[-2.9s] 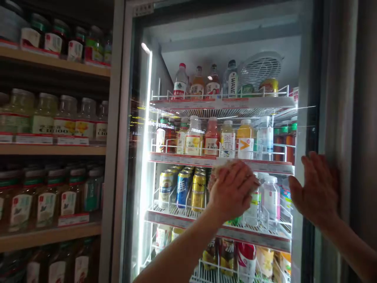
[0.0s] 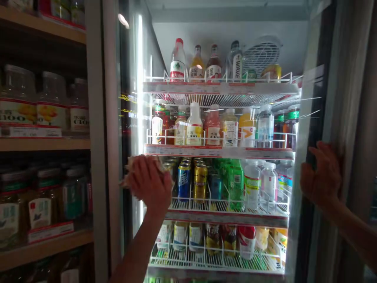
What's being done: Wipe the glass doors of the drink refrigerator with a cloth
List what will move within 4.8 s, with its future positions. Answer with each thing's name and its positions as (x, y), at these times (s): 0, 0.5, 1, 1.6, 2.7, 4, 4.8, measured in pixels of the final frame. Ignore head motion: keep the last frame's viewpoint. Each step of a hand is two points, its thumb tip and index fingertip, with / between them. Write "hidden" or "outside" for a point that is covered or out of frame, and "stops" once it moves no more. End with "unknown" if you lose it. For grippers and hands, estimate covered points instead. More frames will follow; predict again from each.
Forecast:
crumpled beige cleaning cloth: (143, 173) (189, 196) (189, 217) (154, 167) (268, 179) (228, 205) (165, 213)
left hand: (175, 176)/(161, 161) (203, 204)/(201, 185) (202, 226)/(207, 209) (185, 179)/(177, 161) (292, 199)/(301, 181) (243, 215)/(247, 201) (181, 218)/(185, 200)
right hand: (303, 165)/(311, 147) (306, 166)/(312, 148) (306, 166)/(310, 149) (308, 168)/(312, 149) (319, 173)/(334, 150) (275, 185)/(276, 169) (276, 185)/(275, 172)

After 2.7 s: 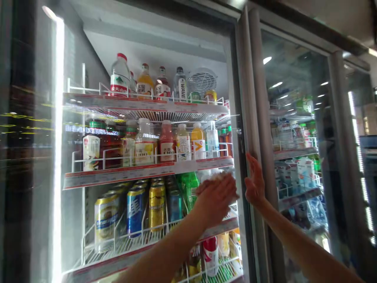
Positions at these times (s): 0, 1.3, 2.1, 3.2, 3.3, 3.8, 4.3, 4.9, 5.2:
crumpled beige cleaning cloth: (216, 189) (180, 229) (91, 275) (48, 221) (121, 229) (157, 204) (175, 188) (136, 149) (170, 168)
left hand: (233, 204)/(237, 186) (194, 236)/(198, 218) (121, 269)/(124, 243) (109, 218)/(101, 195) (144, 241)/(150, 217) (170, 214)/(175, 195) (192, 201)/(196, 184) (170, 160)/(165, 141) (189, 184)/(194, 168)
right hand: (245, 177)/(251, 158) (219, 195)/(217, 180) (220, 195)/(218, 182) (219, 195)/(216, 183) (219, 196)/(216, 184) (220, 195)/(218, 183) (221, 195)/(220, 181) (220, 194)/(217, 182) (220, 195)/(217, 183)

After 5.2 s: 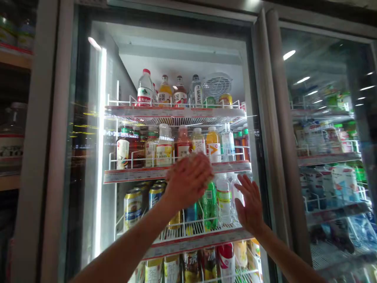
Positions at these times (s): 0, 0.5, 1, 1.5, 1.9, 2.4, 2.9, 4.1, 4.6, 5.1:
crumpled beige cleaning cloth: (188, 169) (96, 150) (91, 139) (128, 152) (129, 137) (171, 154) (175, 137) (171, 138) (238, 88) (244, 112)
left hand: (206, 186)/(210, 170) (133, 151)/(121, 136) (130, 136)/(114, 123) (159, 162)/(154, 144) (162, 141)/(155, 124) (186, 164)/(187, 147) (190, 143)/(191, 128) unknown
right hand: (237, 198)/(234, 186) (237, 198)/(233, 187) (237, 198)/(233, 188) (237, 199)/(232, 189) (237, 200)/(232, 190) (232, 193)/(230, 182) (227, 173)/(226, 161) (181, 162)/(172, 146) (221, 86)/(219, 76) (224, 117)/(228, 105)

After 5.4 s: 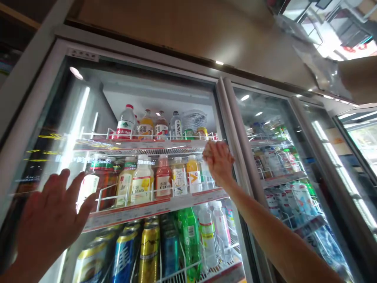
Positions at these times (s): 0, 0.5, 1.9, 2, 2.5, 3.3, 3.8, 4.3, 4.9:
crumpled beige cleaning cloth: (216, 155) (222, 159) (215, 168) (204, 178) (192, 218) (180, 165) (192, 150) (222, 182) (201, 260)
right hand: (200, 161)/(201, 148) (210, 164)/(213, 150) (197, 180)/(199, 162) (197, 190)/(198, 172) (198, 209)/(193, 189) (170, 176)/(167, 160) (176, 169)/(175, 153) (216, 195)/(214, 178) (195, 265)/(185, 242)

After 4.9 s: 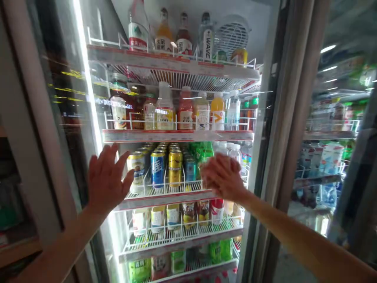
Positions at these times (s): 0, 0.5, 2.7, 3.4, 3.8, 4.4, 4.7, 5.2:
crumpled beige cleaning cloth: (218, 173) (177, 111) (242, 182) (198, 155) (194, 151) (197, 152) (188, 184) (206, 121)
left hand: (134, 167)/(128, 148) (125, 204)/(127, 187) (122, 196)/(107, 177) (118, 196)/(106, 181) (118, 196)/(105, 181) (116, 196)/(105, 182) (116, 196)/(104, 182) (116, 189)/(102, 174)
right hand: (212, 175)/(205, 160) (158, 140)/(153, 119) (234, 182)/(238, 167) (191, 172)/(186, 153) (186, 168)/(182, 150) (189, 163)/(179, 149) (189, 186)/(174, 176) (188, 141)/(183, 123)

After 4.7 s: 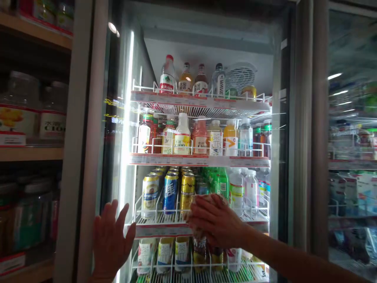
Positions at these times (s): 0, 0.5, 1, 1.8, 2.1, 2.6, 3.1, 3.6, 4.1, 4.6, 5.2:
crumpled beige cleaning cloth: (205, 215) (223, 150) (227, 139) (241, 137) (253, 117) (196, 116) (186, 133) (236, 132) (257, 129) (219, 170) (203, 145)
left hand: (132, 222)/(125, 207) (134, 214)/(127, 198) (143, 176)/(136, 157) (146, 174)/(135, 155) (144, 175)/(135, 156) (143, 176)/(135, 158) (142, 177)/(134, 158) (143, 176)/(134, 158) (158, 151)/(148, 133) (162, 153)/(151, 135) (142, 192)/(139, 172)
right hand: (205, 218)/(191, 205) (206, 168)/(201, 151) (216, 150)/(216, 133) (231, 143)/(234, 125) (231, 125)/(237, 109) (187, 126)/(184, 110) (186, 133)/(179, 119) (222, 140)/(219, 125) (246, 134)/(253, 117) (216, 174)/(211, 156) (185, 173)/(181, 154)

